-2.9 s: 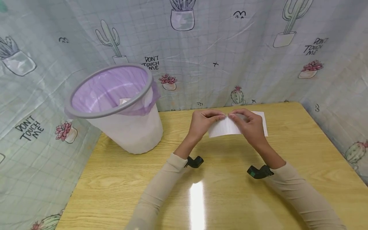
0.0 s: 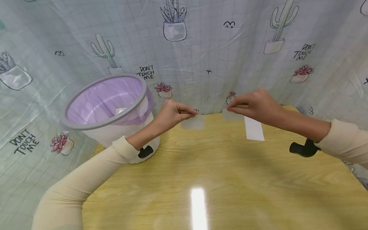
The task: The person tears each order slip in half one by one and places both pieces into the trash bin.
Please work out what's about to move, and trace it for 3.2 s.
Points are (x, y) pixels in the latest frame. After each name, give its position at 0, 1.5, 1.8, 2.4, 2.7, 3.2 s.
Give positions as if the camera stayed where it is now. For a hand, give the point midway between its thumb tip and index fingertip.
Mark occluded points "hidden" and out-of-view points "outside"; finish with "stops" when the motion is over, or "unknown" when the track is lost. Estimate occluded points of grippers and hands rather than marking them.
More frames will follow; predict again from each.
white paper order slip: (193, 122) (158, 96) (154, 91) (144, 85) (140, 82) (133, 76)
torn half of white paper slip: (233, 114) (210, 97) (204, 94) (187, 87) (182, 84) (175, 75)
left hand: (195, 115) (159, 85) (155, 81) (145, 74) (141, 71) (133, 64)
right hand: (228, 111) (201, 91) (194, 88) (176, 79) (172, 77) (164, 68)

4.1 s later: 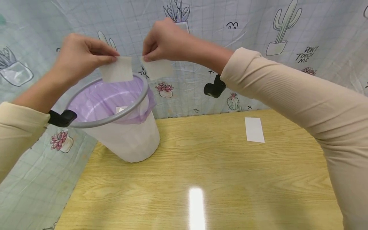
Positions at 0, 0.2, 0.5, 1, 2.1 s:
white paper order slip: (117, 70) (114, 70) (112, 71) (104, 71) hidden
torn half of white paper slip: (158, 68) (151, 70) (143, 70) (134, 69) hidden
left hand: (116, 57) (114, 57) (111, 58) (102, 58) (97, 60)
right hand: (142, 59) (135, 61) (127, 61) (120, 58) (112, 71)

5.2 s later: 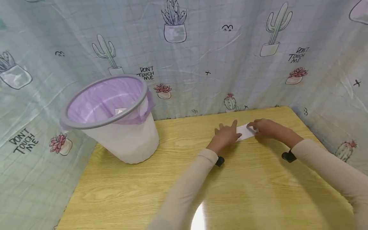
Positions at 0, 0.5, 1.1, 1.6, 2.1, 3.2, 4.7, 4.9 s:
white paper order slip: (246, 132) (243, 134) (243, 132) (239, 138) (236, 139) (229, 131) stops
left hand: (239, 128) (236, 138) (238, 137) (235, 136) (233, 132) (226, 123) (218, 119) (217, 121)
right hand: (251, 132) (248, 137) (248, 135) (243, 137) (239, 133) (231, 124) (235, 121) (237, 122)

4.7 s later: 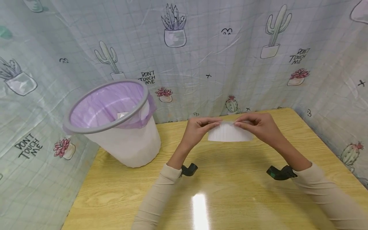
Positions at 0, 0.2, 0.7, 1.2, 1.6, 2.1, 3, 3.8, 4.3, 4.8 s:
white paper order slip: (230, 132) (230, 133) (227, 132) (222, 131) (216, 132) (213, 132) (203, 132) (184, 122) (174, 123) (172, 122)
left hand: (219, 122) (218, 124) (214, 124) (208, 123) (201, 122) (197, 123) (188, 123) (178, 118) (167, 115) (165, 114)
right hand: (236, 123) (238, 125) (236, 124) (231, 123) (224, 123) (220, 123) (210, 123) (213, 116) (212, 110) (211, 109)

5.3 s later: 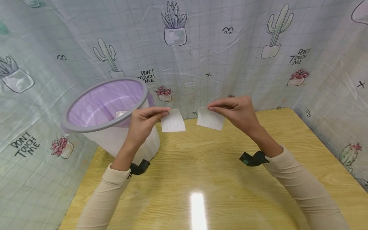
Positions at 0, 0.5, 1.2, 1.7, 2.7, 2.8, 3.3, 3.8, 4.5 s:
white paper order slip: (173, 121) (172, 119) (167, 117) (162, 114) (152, 111) (151, 111) (148, 111) (144, 111) (132, 101)
torn half of white paper slip: (210, 118) (207, 117) (200, 115) (196, 113) (189, 108) (189, 108) (186, 107) (184, 106) (172, 99)
left hand: (166, 112) (166, 110) (162, 107) (157, 104) (148, 101) (148, 100) (145, 101) (143, 101) (130, 92)
right hand: (210, 109) (206, 108) (198, 105) (195, 102) (188, 98) (187, 97) (185, 96) (182, 94) (167, 87)

